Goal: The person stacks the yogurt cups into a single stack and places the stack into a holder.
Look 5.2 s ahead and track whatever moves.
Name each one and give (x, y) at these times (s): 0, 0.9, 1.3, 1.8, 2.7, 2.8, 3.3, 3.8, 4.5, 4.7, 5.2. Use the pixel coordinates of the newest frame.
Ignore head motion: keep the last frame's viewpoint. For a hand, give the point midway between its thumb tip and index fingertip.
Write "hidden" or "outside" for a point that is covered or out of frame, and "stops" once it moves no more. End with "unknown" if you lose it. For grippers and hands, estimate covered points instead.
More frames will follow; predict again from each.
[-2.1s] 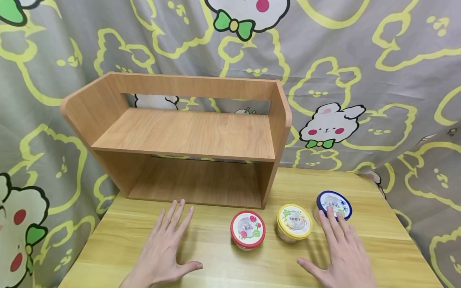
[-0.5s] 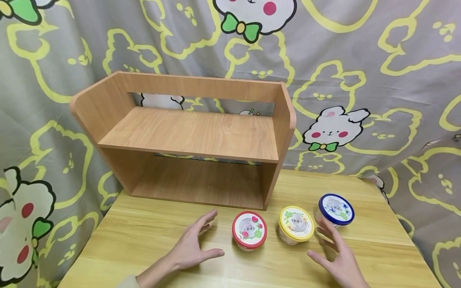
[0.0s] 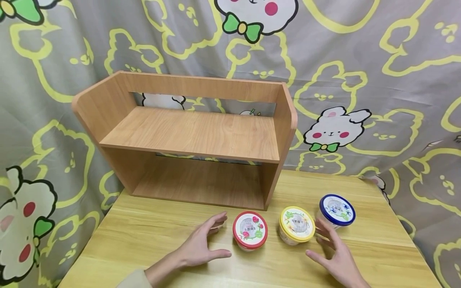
left hand: (229, 235) (241, 232) (244, 231) (245, 232) stops
right hand: (313, 236) (307, 232) (307, 231) (306, 230) (304, 229) (304, 229) (304, 230) (305, 231) (304, 227) stops

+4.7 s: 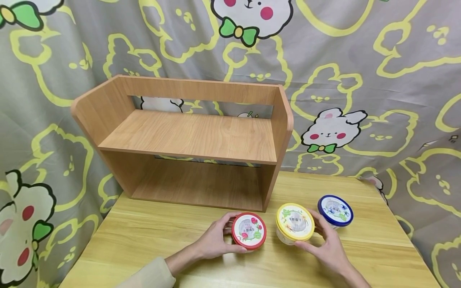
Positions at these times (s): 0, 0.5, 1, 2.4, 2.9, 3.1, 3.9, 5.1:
yogurt cup with yellow lid: (294, 224) (293, 221) (291, 217) (267, 214) (260, 216) (258, 217) (254, 219) (254, 219)
right hand: (302, 227) (301, 225) (300, 221) (275, 216) (268, 219) (266, 220) (261, 220) (265, 220)

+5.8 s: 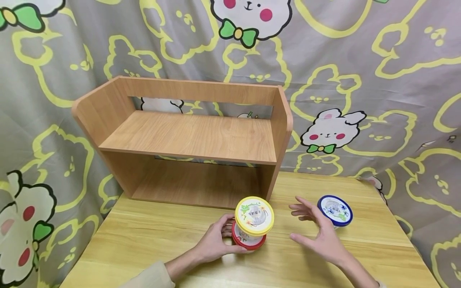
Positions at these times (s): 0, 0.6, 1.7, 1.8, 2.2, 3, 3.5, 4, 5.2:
right hand: (295, 218) (316, 216) (348, 210) (349, 210) (354, 211) (351, 215) (348, 216) (344, 216) (343, 216)

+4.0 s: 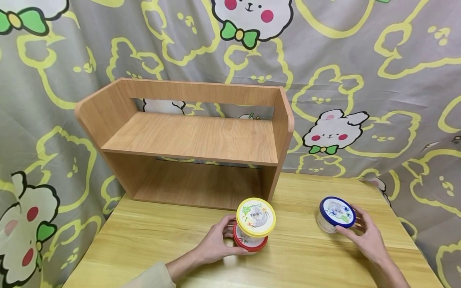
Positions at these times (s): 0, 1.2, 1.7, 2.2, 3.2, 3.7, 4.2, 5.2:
yogurt cup with blue lid: (336, 214) (335, 215) (335, 214) (332, 212) (319, 204) (310, 198) (301, 196) (278, 197)
right hand: (347, 217) (346, 218) (344, 217) (341, 215) (328, 208) (319, 201) (311, 197) (286, 198)

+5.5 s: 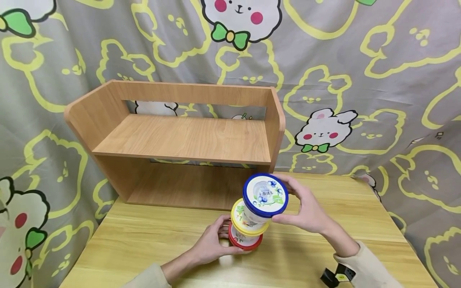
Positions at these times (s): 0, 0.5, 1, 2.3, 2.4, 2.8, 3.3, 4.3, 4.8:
yogurt cup with blue lid: (264, 198) (257, 199) (254, 198) stops
right hand: (272, 198) (265, 199) (262, 196) (280, 184) (284, 179) (286, 165) (282, 153) (279, 151) (279, 150)

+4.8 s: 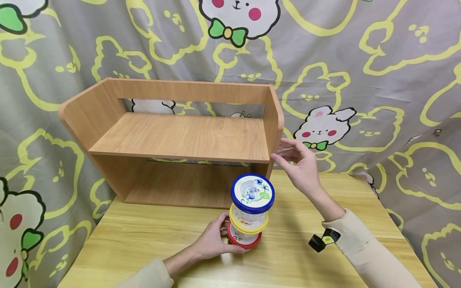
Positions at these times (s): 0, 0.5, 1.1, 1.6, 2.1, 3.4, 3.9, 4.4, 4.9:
yogurt cup with red lid: (244, 238) (239, 235) (230, 228) (222, 219) (215, 208) (202, 176) (196, 159) (192, 147) (190, 141)
yogurt cup with yellow lid: (248, 222) (242, 218) (231, 209) (222, 197) (214, 185) (198, 145) (192, 126) (188, 113) (186, 107)
yogurt cup with blue lid: (252, 196) (245, 192) (232, 183) (221, 166) (214, 151) (191, 97) (183, 75) (180, 66) (177, 63)
left hand: (242, 234) (237, 229) (227, 224) (218, 211) (209, 200) (194, 164) (188, 147) (183, 132) (182, 127)

